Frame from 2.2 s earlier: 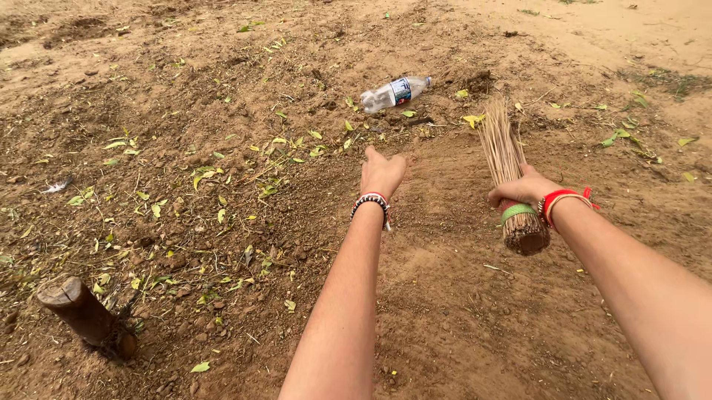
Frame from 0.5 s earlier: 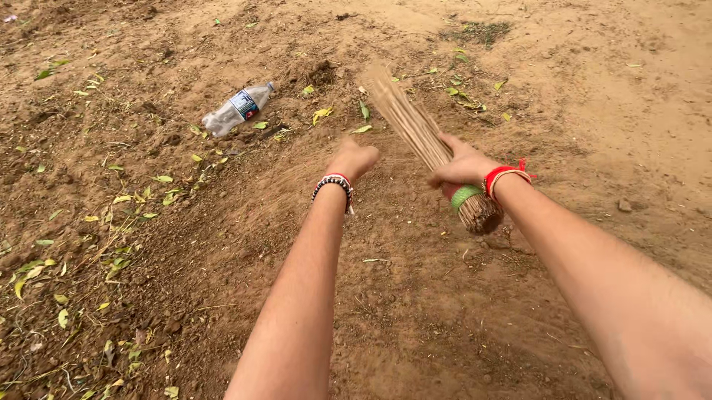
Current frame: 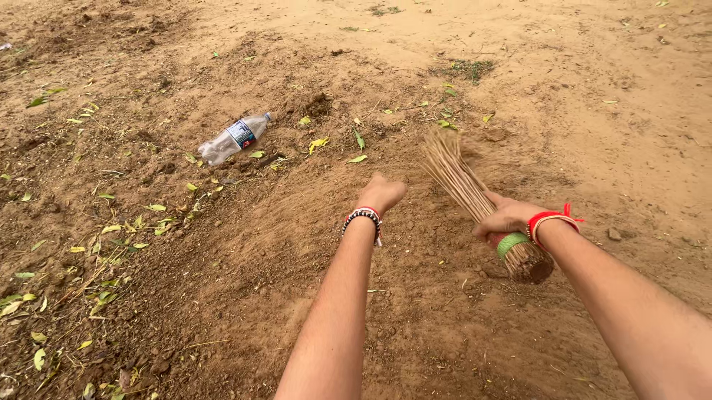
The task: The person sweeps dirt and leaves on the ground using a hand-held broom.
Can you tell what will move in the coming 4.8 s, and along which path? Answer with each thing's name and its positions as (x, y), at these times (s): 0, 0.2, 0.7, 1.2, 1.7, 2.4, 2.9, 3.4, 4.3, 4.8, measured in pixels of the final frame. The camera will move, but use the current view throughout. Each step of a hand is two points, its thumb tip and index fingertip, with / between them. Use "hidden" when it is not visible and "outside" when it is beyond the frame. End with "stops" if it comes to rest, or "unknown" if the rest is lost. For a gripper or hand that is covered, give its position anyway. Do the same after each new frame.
straw hand broom with green and red binding: (484, 208) (450, 191) (475, 216) (484, 184) (409, 202) (425, 205) (439, 202) (395, 199) (429, 150) (420, 179)
left hand: (396, 195)/(373, 175) (398, 195)/(375, 176) (382, 199)/(360, 180) (398, 185)/(364, 173) (392, 187)/(370, 175) (399, 180)/(369, 169) (365, 186)/(336, 176) (358, 188)/(324, 182) (394, 162)/(352, 156) (400, 158)/(358, 154)
right hand: (480, 236)/(486, 193) (466, 227)/(451, 171) (474, 245)/(479, 206) (473, 217)/(497, 170) (441, 236)/(417, 186) (457, 241)/(438, 190) (449, 238)/(447, 193) (417, 238)/(405, 186) (444, 192)/(454, 129) (455, 216)/(445, 172)

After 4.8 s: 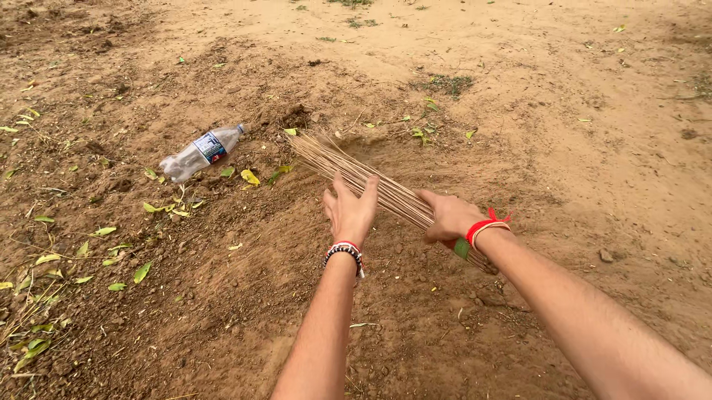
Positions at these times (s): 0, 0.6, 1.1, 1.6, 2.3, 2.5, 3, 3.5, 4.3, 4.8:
straw hand broom with green and red binding: (395, 200) (448, 187) (531, 173) (546, 162) (499, 187) (555, 169) (530, 192) (532, 186) (536, 151) (592, 189)
left hand: (375, 179)/(331, 172) (395, 175)/(362, 145) (446, 148)/(418, 112) (480, 167)/(453, 134) (498, 172)/(471, 137) (484, 172)/(457, 139) (473, 167)/(444, 134) (449, 175)/(421, 143) (479, 148)/(450, 115) (461, 183)/(442, 144)
right hand: (430, 240)/(420, 194) (461, 221)/(466, 180) (523, 208)/(555, 171) (549, 212)/(575, 161) (535, 240)/(530, 187) (556, 223)/(587, 176) (531, 228)/(546, 198) (520, 216)/(543, 188) (528, 190)/(557, 164) (570, 217)/(589, 214)

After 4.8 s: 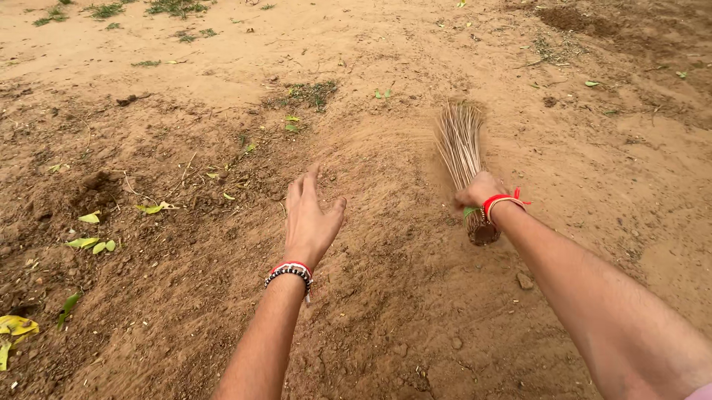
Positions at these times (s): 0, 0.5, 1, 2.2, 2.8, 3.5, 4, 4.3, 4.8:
straw hand broom with green and red binding: (467, 172) (407, 146) (300, 206) (354, 220) (348, 212) (321, 198) (199, 255) (303, 228) (94, 261)
left hand: (341, 201)/(311, 162) (318, 201)/(287, 164) (276, 200)/(242, 168) (225, 209)/(191, 184) (235, 207)/(204, 191) (140, 187)/(141, 186) (141, 193)/(151, 204) (167, 206)/(149, 201) (120, 247)/(68, 293)
right hand: (456, 203)/(471, 196) (426, 192)/(433, 155) (357, 244)/(330, 193) (369, 256)/(370, 207) (356, 248)/(367, 196) (340, 232)/(336, 180) (286, 283)/(242, 233) (310, 266)/(316, 213) (135, 349)/(153, 253)

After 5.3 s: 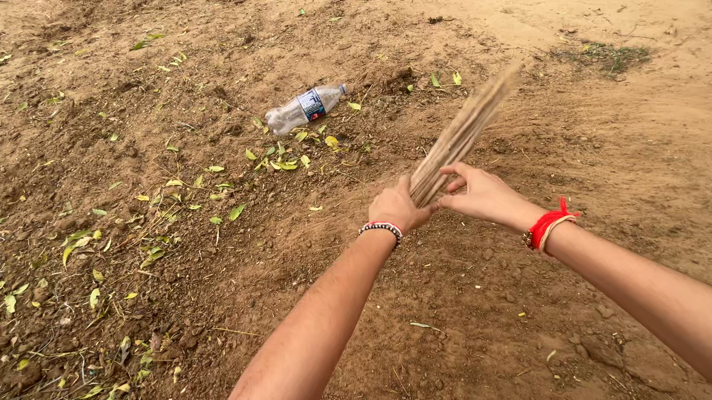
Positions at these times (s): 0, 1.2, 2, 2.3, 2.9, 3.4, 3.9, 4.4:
straw hand broom with green and red binding: (432, 178) (446, 205) (449, 202) (389, 188) (432, 87) (461, 185) (472, 143) (426, 177)
clear plastic bottle with blue label: (306, 108) (306, 108) (306, 108) (306, 108) (306, 108) (306, 108) (244, 133) (283, 127)
left hand: (436, 208)/(406, 188) (432, 232)/(404, 217) (434, 222)/(404, 209) (393, 203)/(362, 195) (445, 87)/(417, 106) (392, 109)/(357, 92) (392, 98)/(367, 75) (429, 103)/(410, 85)
right hand: (439, 205)/(443, 169) (442, 205)/(446, 165) (445, 192)/(455, 154) (480, 193)/(488, 154) (430, 146)/(454, 93) (454, 216)/(471, 166) (470, 181)/(480, 114) (431, 216)/(438, 159)

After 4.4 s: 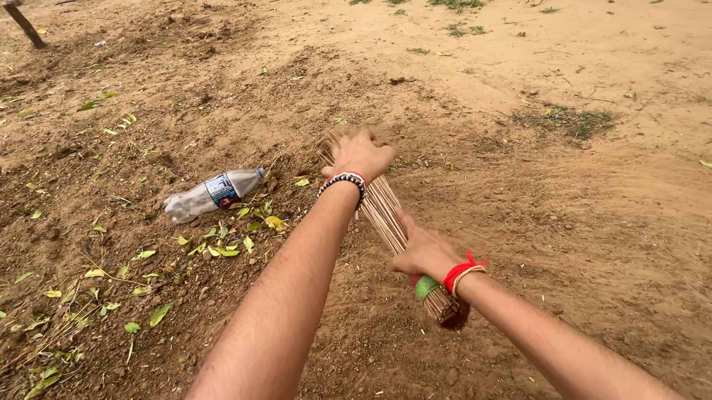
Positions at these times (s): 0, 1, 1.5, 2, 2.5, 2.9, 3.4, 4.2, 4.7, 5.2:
straw hand broom with green and red binding: (393, 226) (543, 200) (689, 207) (576, 190) (490, 193) (544, 171) (435, 173) (373, 206) (414, 238) (336, 195)
clear plastic bottle with blue label: (215, 193) (215, 193) (215, 193) (215, 193) (215, 193) (215, 193) (215, 193) (215, 193) (215, 193) (175, 194)
left hand: (389, 154)/(370, 136) (489, 170)/(491, 143) (493, 158)/(492, 132) (480, 154)/(480, 125) (453, 149)/(453, 119) (432, 151)/(430, 119) (432, 145)/(423, 116) (391, 139)/(373, 107) (308, 142)/(291, 111) (232, 188)/(213, 160)
right hand: (400, 267)/(404, 206) (542, 244)/(565, 199) (638, 233)/(701, 219) (582, 237)/(607, 192) (499, 235)/(510, 189) (521, 202)/(548, 191) (449, 205)/(454, 175) (380, 244)/(390, 193) (418, 277)/(429, 219) (352, 232)/(347, 168)

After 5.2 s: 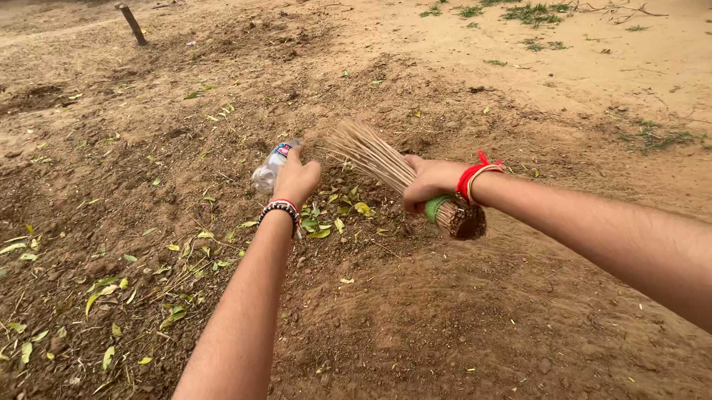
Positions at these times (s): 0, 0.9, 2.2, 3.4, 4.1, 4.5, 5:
straw hand broom with green and red binding: (400, 178) (421, 197) (437, 214) (457, 243) (373, 261) (320, 198) (311, 261)
clear plastic bottle with blue label: (277, 163) (300, 160) stops
left hand: (313, 166)/(297, 143) (338, 181)/(302, 170) (404, 170)/(371, 159) (412, 169)/(382, 159) (333, 201)/(288, 203) (340, 203)/(306, 203) (303, 274)/(284, 250)
right hand: (414, 210)/(411, 157) (410, 227)/(439, 187) (444, 256)/(460, 198) (444, 285)/(474, 235) (376, 298)/(385, 245) (323, 261)/(332, 223) (379, 263)/(374, 246)

